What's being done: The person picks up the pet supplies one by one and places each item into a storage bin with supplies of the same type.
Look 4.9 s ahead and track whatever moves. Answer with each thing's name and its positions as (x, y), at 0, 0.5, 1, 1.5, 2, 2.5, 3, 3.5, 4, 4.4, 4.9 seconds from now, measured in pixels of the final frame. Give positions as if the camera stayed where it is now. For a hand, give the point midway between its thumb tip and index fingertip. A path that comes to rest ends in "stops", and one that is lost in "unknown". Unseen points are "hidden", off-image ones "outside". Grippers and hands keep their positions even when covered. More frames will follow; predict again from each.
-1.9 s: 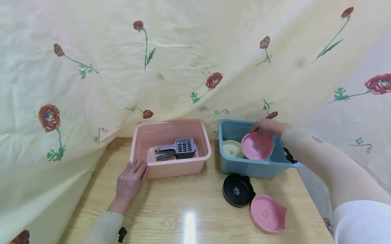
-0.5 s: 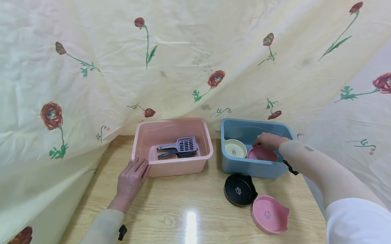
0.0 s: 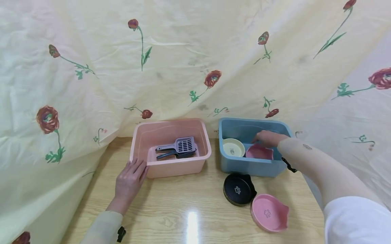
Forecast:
black cat-shaped pet bowl: (239, 190) (239, 190) (239, 190) (239, 190) (239, 190) (239, 190) (240, 189) (230, 195) (224, 198) stops
right hand: (262, 146) (258, 138) (257, 145) (264, 174) (264, 184) (261, 180) (255, 180) (244, 182) (234, 185) (230, 185) (229, 184)

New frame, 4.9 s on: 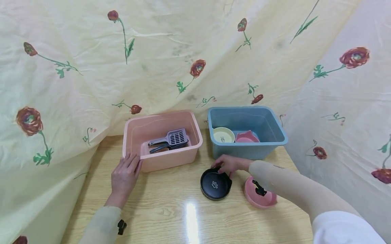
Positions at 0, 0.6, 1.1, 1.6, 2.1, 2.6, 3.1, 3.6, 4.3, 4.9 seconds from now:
black cat-shaped pet bowl: (216, 184) (216, 186) (216, 182) (223, 168) (235, 133) (230, 124) (229, 131) (227, 135) stops
right hand: (222, 171) (223, 172) (222, 167) (228, 150) (239, 116) (236, 108) (235, 119) (230, 125) (230, 122) (244, 126)

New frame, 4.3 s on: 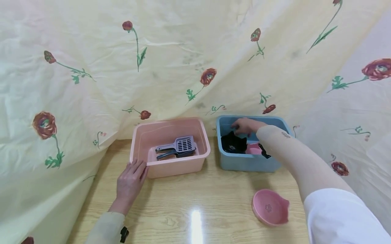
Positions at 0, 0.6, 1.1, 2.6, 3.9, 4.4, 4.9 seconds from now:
right hand: (240, 131) (254, 136) (264, 156) (280, 188) (273, 193) stops

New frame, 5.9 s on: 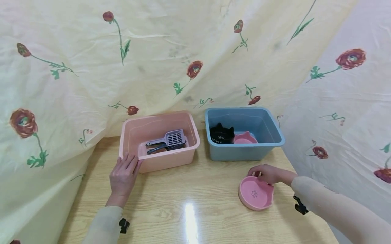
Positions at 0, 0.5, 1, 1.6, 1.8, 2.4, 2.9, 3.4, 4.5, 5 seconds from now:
pink cat-shaped pet bowl: (255, 193) (259, 195) (262, 195) (259, 166) (255, 155) (241, 141) (241, 136) (246, 126) (248, 138) (248, 138)
right hand: (259, 179) (263, 180) (262, 178) (257, 149) (253, 139) (243, 126) (243, 122) (249, 115) (249, 129) (252, 128)

